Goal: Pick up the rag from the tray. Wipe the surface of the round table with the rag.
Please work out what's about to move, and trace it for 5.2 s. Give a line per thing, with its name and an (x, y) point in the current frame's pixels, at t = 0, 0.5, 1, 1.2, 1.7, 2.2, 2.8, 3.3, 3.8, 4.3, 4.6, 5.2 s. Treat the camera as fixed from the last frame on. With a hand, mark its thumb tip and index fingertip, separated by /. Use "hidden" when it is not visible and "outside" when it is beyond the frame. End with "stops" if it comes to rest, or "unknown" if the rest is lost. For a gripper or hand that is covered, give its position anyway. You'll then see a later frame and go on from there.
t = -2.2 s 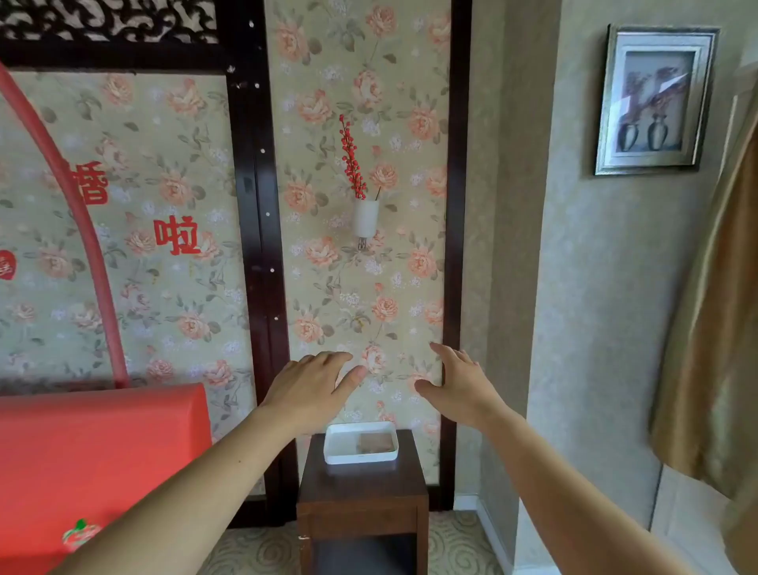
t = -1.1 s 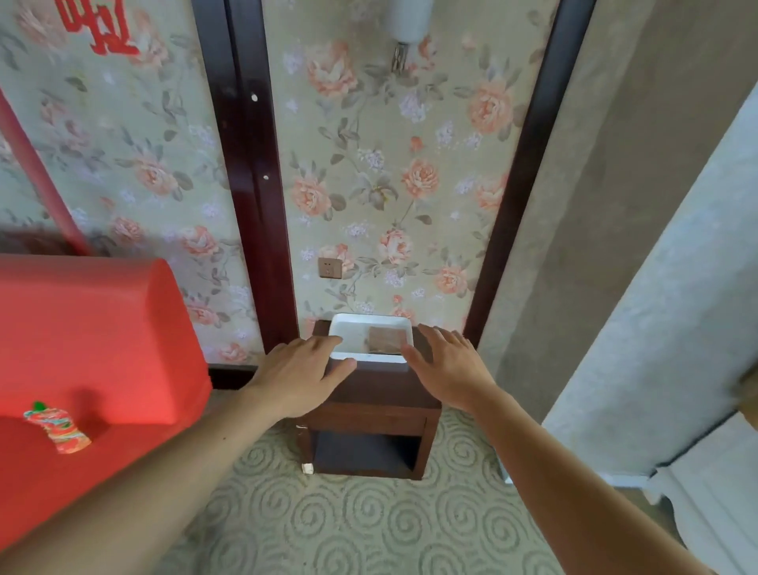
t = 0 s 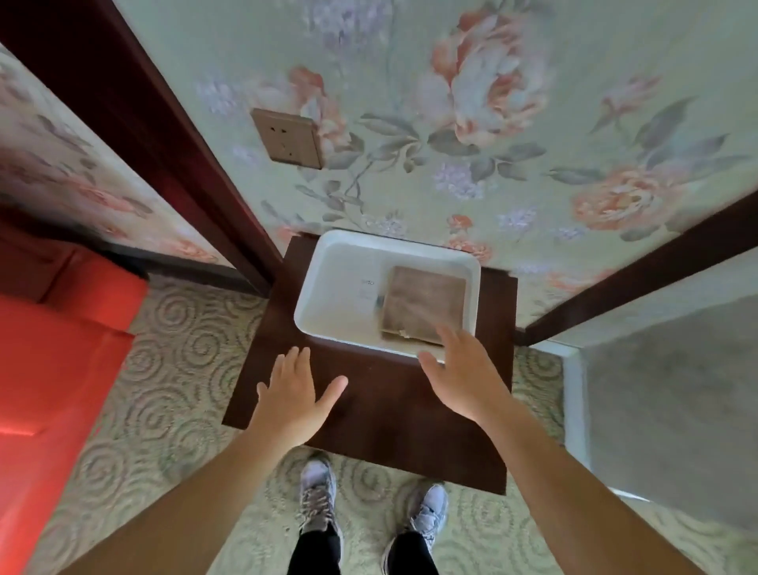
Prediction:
brown folded rag: (423, 305) (423, 305) (424, 306) (429, 306) (420, 285) hidden hidden hidden hidden hidden hidden hidden
left hand: (341, 376)/(299, 347) (358, 354)/(298, 338) (357, 357)/(299, 342) (357, 357)/(301, 342) (343, 277)/(348, 302) unknown
right hand: (421, 350)/(433, 325) (384, 303)/(414, 271) (394, 299)/(412, 274) (411, 302)/(421, 277) (446, 247)/(429, 254) unknown

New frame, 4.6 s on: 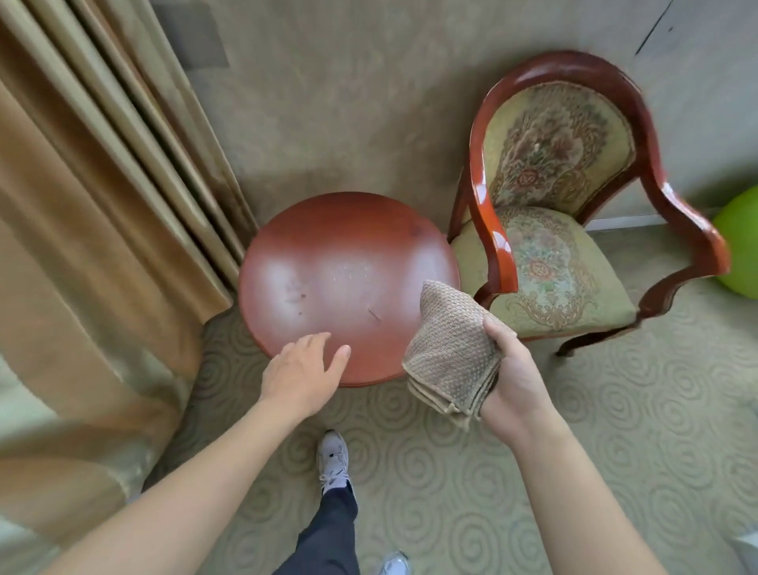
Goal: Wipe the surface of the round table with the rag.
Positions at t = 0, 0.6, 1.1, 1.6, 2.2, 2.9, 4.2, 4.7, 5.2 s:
brown folded rag: (451, 352) (448, 252) (407, 237) (346, 245) (382, 286) (368, 255) (362, 286) (368, 240) (372, 312)
left hand: (344, 347)/(325, 333) (332, 290)/(303, 277) (329, 297)/(305, 284) (327, 295)/(304, 285) stops
right hand: (482, 324)/(453, 315) (456, 239)/(452, 247) (388, 240)/(403, 231) (338, 254)/(336, 242) (382, 296)/(374, 291) (355, 266)/(351, 254) (335, 296)/(342, 276) (352, 257)/(350, 241) (348, 337)/(349, 311)

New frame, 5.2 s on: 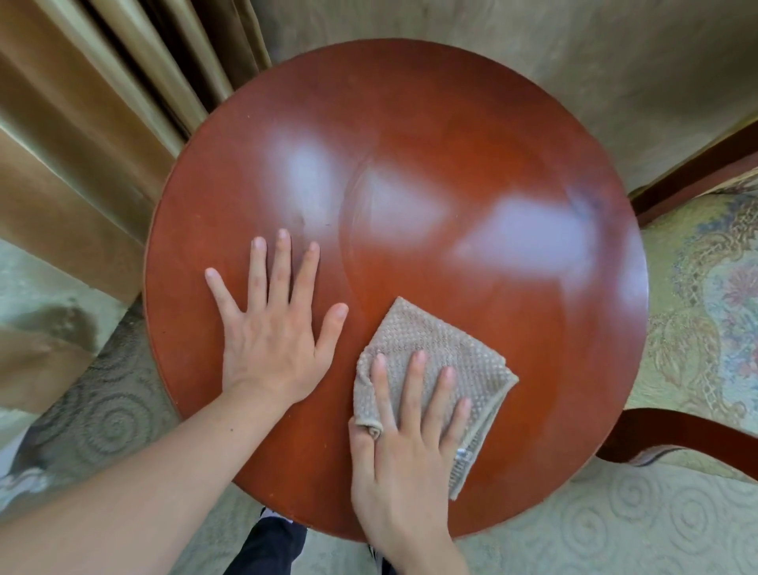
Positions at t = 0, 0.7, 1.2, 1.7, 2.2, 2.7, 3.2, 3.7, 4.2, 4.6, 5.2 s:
brown folded rag: (432, 385) (418, 137) (410, 337) (425, 138) (403, 355) (401, 181) (579, 260) (415, 320) (436, 178) (441, 359) (463, 256)
left hand: (337, 298)/(307, 245) (326, 300)/(307, 246) (313, 304)/(306, 247) (319, 306)/(309, 246) (322, 305)/(310, 248) (323, 302)/(309, 248) (343, 300)/(311, 249) (341, 299)/(314, 253) (349, 304)/(314, 248) (349, 307)/(314, 251) (358, 314)/(316, 247)
right hand: (361, 423)/(381, 359) (355, 161)/(363, 120) (341, 387)/(354, 331) (366, 150)/(372, 117) (357, 404)/(341, 343) (357, 208)/(346, 162) (536, 278)/(556, 216) (358, 347)/(358, 289) (395, 213)/(387, 164) (385, 391)/(384, 331) (411, 286)/(420, 230)

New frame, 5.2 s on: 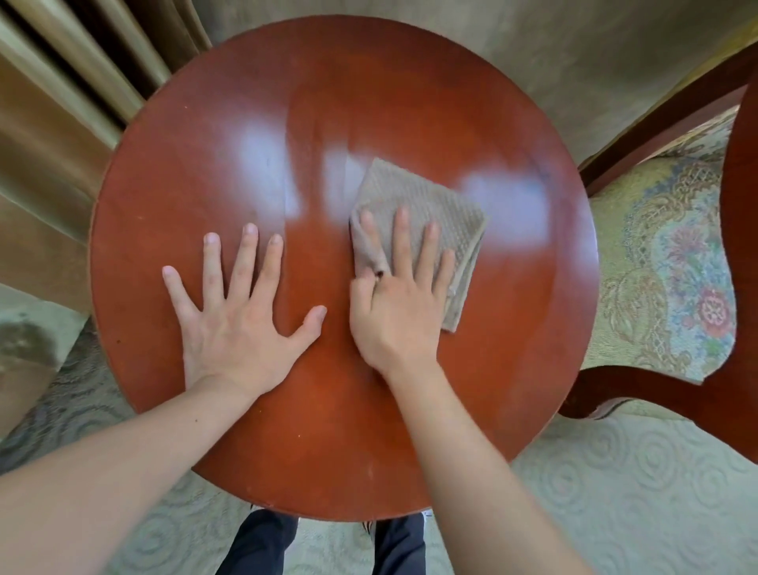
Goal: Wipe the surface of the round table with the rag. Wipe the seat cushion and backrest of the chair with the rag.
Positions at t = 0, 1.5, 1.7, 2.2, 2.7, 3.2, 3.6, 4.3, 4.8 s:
brown folded rag: (418, 237) (416, 347) (467, 378) hidden outside outside outside outside outside
left hand: (320, 304)/(271, 240) (317, 307)/(267, 251) (340, 281)/(312, 265) unknown
right hand: (370, 272)/(374, 214) (424, 364)/(394, 328) (542, 372)/(489, 346) unknown

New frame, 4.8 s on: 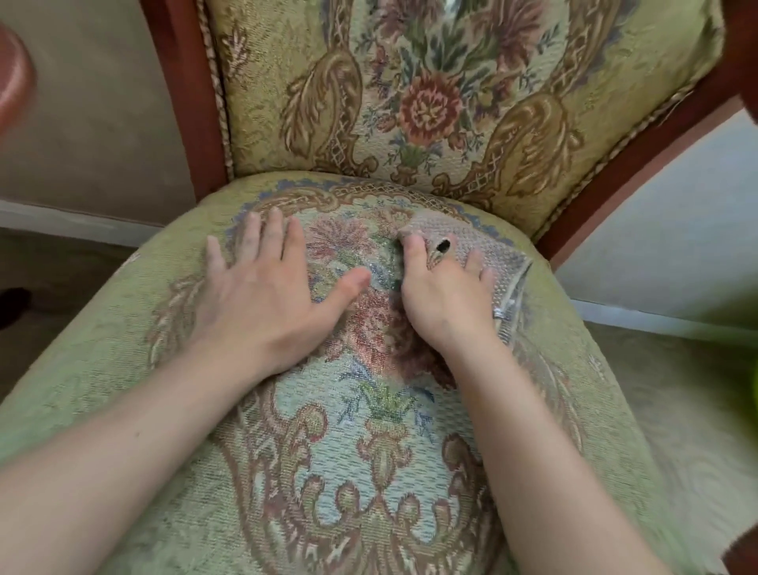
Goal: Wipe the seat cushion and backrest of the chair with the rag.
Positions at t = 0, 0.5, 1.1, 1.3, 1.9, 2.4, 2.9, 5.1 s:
brown folded rag: (468, 261) (387, 262) (565, 257) (616, 186) (402, 263) (448, 350) (522, 212) (561, 171)
left hand: (366, 268)/(296, 209) (334, 250)/(289, 207) (329, 245)/(284, 207) (328, 244)/(283, 206) (319, 239)/(285, 210) (309, 240)/(284, 213) (284, 227)/(281, 213) (351, 177)/(318, 124)
right hand: (413, 239)/(451, 242) (366, 284)/(363, 252) (678, 219)/(619, 210) (614, 159)/(588, 168) (355, 281)/(337, 247) (508, 307)/(453, 319) (506, 188)/(488, 209) (671, 107)/(612, 79)

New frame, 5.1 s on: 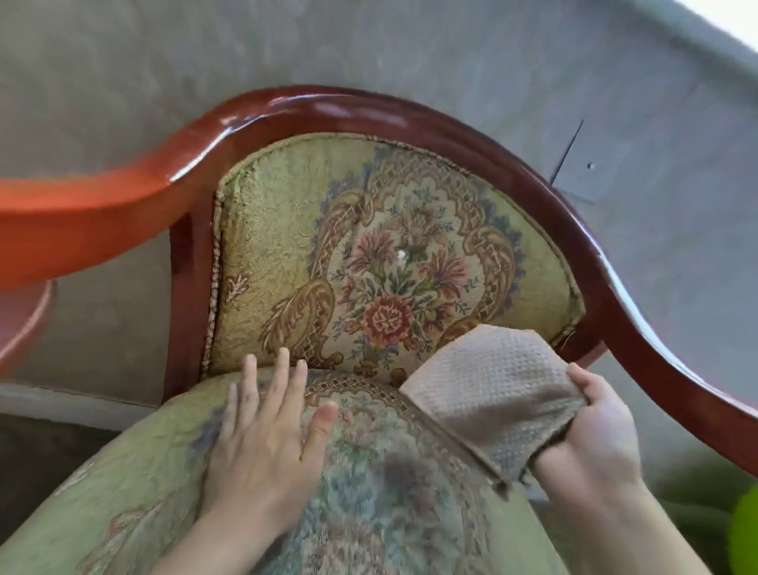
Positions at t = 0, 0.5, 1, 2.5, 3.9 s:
brown folded rag: (495, 397) (468, 306) (450, 245) (457, 260) (458, 247)
left hand: (326, 406)/(300, 349) (380, 300)/(352, 253) (366, 334)/(344, 272) (349, 343)/(341, 273) (337, 340)/(342, 274)

